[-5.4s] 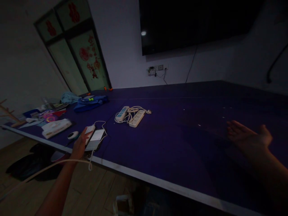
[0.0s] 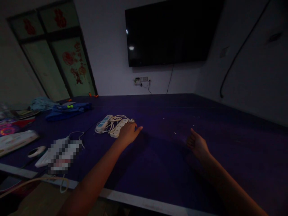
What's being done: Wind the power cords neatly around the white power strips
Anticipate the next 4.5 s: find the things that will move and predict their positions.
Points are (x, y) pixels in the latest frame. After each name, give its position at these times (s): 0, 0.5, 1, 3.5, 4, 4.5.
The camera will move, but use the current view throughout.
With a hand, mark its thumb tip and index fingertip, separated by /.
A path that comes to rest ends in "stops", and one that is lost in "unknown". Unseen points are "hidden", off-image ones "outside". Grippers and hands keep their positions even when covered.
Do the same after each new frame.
left hand: (141, 127)/(137, 129) (128, 128)/(124, 126) (123, 129)/(120, 126) (119, 126)/(116, 126) (120, 124)/(116, 124) (126, 127)/(119, 128)

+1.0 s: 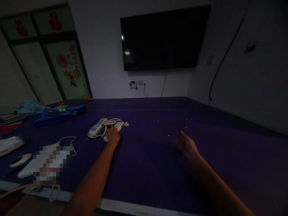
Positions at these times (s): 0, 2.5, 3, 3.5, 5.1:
white power strip with cord: (114, 130) (114, 130) (114, 130) (117, 130) (153, 145)
left hand: (117, 132)/(114, 130) (113, 129)/(110, 129) (115, 128)/(110, 127) (121, 131)/(113, 132) (157, 152)/(149, 146)

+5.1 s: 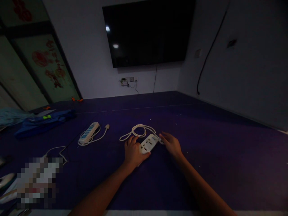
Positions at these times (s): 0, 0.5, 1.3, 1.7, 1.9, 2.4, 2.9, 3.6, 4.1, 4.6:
white power strip with cord: (145, 147) (146, 152) (147, 153) (146, 156) (146, 156) (146, 156) (146, 157) (144, 157) (142, 157) (142, 157)
left hand: (149, 154)/(142, 148) (151, 157)/(142, 151) (154, 157)/(142, 152) (136, 123)/(132, 125) (131, 114)/(128, 121) (134, 119)/(131, 123) (138, 126)/(134, 124) (142, 119)/(127, 108) (137, 116)/(128, 112) (137, 116)/(129, 113)
right hand: (160, 135)/(161, 133) (159, 139)/(160, 137) (161, 140)/(161, 138) (157, 130)/(155, 125) (147, 124)/(144, 119) (141, 129)/(138, 126) (143, 121)/(143, 121) (148, 115)/(149, 115) (146, 114)/(147, 114) (146, 115)/(145, 111)

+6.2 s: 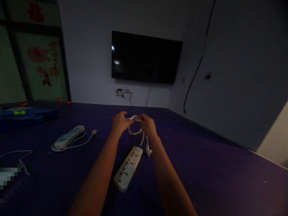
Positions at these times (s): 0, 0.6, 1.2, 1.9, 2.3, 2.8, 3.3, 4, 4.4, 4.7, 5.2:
left hand: (132, 121)/(127, 113) (132, 121)/(131, 117) (129, 123)/(132, 119) (139, 122)/(133, 106) (143, 120)/(142, 110) (137, 110)/(126, 101) (132, 108)/(117, 98) (133, 110)/(126, 95) (133, 110)/(126, 100) (137, 112)/(129, 105) (135, 113)/(132, 109)
right hand: (138, 122)/(138, 120) (143, 124)/(145, 123) (144, 125)/(147, 122) (162, 110)/(165, 109) (166, 113)/(169, 110) (147, 117)/(146, 119) (141, 113)/(136, 118) (130, 129)/(135, 123) (140, 126)/(142, 128) (146, 126)/(145, 130) (144, 126)/(143, 125)

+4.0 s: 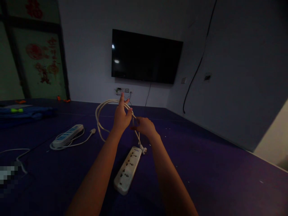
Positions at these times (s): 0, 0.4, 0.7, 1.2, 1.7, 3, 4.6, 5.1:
white power strip with cord: (128, 170) (128, 169) (128, 169) (128, 169) (128, 169) (128, 169) (129, 171) (126, 151)
left hand: (133, 110)/(125, 94) (133, 109)/(126, 99) (136, 111)/(128, 105) (135, 113)/(131, 108) (137, 114)/(130, 104) (141, 114)/(140, 117) unknown
right hand: (130, 129)/(135, 123) (139, 126)/(141, 128) (145, 126)/(144, 129) (143, 125)/(142, 124) (142, 120)/(147, 114) (140, 119)/(139, 118) (184, 126)/(187, 123) (187, 133)/(197, 134)

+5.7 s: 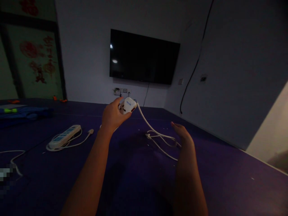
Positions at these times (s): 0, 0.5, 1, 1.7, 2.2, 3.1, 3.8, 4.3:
white power strip with cord: (118, 115) (119, 110) (101, 106) (86, 106) (91, 106) (109, 104) (122, 111) (128, 115)
left hand: (130, 113)/(123, 98) (131, 107)/(124, 97) (110, 99)/(97, 91) (93, 95)/(72, 91) (99, 95)/(82, 90) (121, 104)/(111, 90) (133, 114)/(132, 97) (138, 112)/(131, 98)
right hand: (170, 123)/(170, 124) (147, 121)/(144, 114) (166, 128)/(164, 128) (163, 132)/(165, 134) (179, 123)/(175, 126) unknown

